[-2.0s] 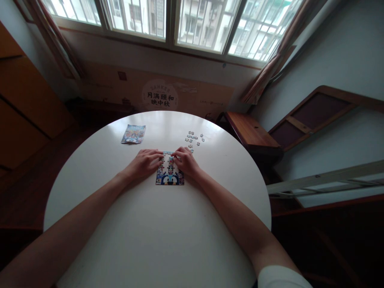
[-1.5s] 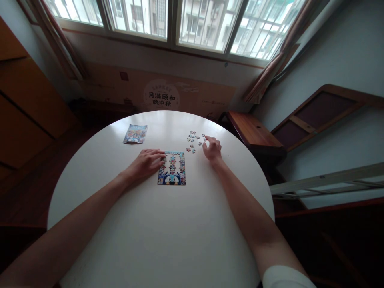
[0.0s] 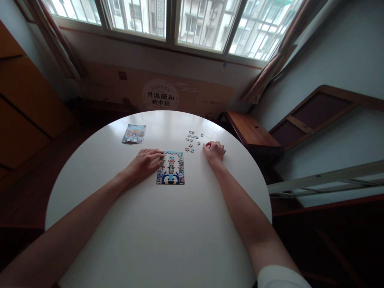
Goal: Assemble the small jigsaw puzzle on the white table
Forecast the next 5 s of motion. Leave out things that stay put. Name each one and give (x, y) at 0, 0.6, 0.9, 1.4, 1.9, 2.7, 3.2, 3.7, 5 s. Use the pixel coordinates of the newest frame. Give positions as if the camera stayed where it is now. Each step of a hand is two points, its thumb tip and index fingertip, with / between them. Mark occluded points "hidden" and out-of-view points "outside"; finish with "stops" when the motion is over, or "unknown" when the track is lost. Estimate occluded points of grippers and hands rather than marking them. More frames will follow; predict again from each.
small jigsaw piece: (205, 146) (205, 146) (205, 146) (204, 145) (178, 146) (171, 154) (170, 154) (170, 154) (173, 153)
right hand: (205, 146)/(206, 147) (207, 147)/(207, 147) (206, 147)/(207, 148) (206, 146)/(206, 145) (183, 147)/(180, 146) (174, 155)/(171, 154) (173, 156)/(169, 154) (174, 156)/(169, 154) (175, 151)/(173, 151)

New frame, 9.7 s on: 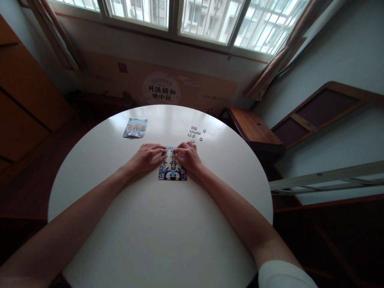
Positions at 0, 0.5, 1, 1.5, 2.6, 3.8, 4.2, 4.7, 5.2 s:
left hand: (164, 158)/(167, 153) (164, 158)/(167, 153) (164, 158)/(167, 153) (164, 158)/(167, 153) (164, 158)/(167, 153) (164, 158)/(166, 153) (163, 155)/(166, 153) (165, 167)/(170, 154) (167, 169)/(170, 152)
right hand: (176, 153)/(172, 153) (178, 151)/(173, 151) (177, 152)/(171, 150) (178, 151)/(171, 144) (182, 150)/(174, 149) (194, 142)/(188, 139) (216, 141)/(211, 138) (212, 142)/(207, 140) (211, 142)/(207, 141)

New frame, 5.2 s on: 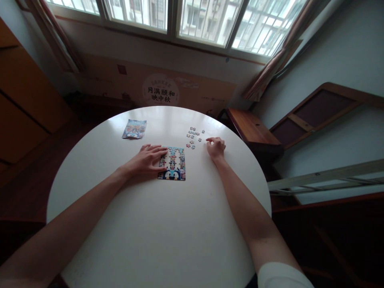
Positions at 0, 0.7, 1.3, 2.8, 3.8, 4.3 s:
left hand: (166, 170)/(169, 152) (165, 164)/(167, 151) (158, 153)/(163, 148) stops
right hand: (210, 143)/(206, 141) (210, 143)/(206, 141) (207, 142)/(204, 142) (206, 143)/(204, 142) (189, 147)/(189, 143) (205, 143)/(203, 138)

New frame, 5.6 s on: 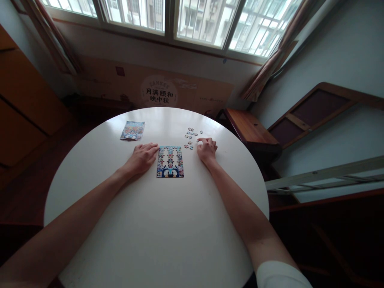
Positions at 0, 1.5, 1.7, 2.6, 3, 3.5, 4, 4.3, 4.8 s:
small jigsaw piece: (192, 130) (192, 130) (192, 130) (192, 130) (192, 130) (192, 130) (207, 135) (204, 147) (196, 151)
right hand: (201, 146)/(198, 141) (204, 138)/(201, 135) (203, 136)/(202, 133) (202, 139)/(203, 137) (203, 139)/(203, 137) (197, 134)/(193, 129) (210, 137)/(205, 137) (206, 148)/(201, 149) (201, 149)/(196, 148)

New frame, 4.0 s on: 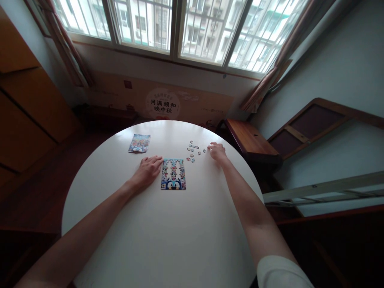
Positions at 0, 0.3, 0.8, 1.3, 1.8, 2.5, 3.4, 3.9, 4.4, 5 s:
small jigsaw piece: (208, 147) (205, 159) (197, 163) (197, 163) (195, 164) (185, 156) (170, 172) (169, 174) (171, 172) (168, 177)
right hand: (211, 149)/(206, 149) (207, 160)/(202, 161) (202, 161)/(198, 160) (197, 164)/(198, 164) (198, 165)/(197, 165) (185, 157)/(186, 155) (172, 171)/(169, 172) (170, 175)/(168, 176) (173, 173)/(169, 173) (173, 175)/(166, 177)

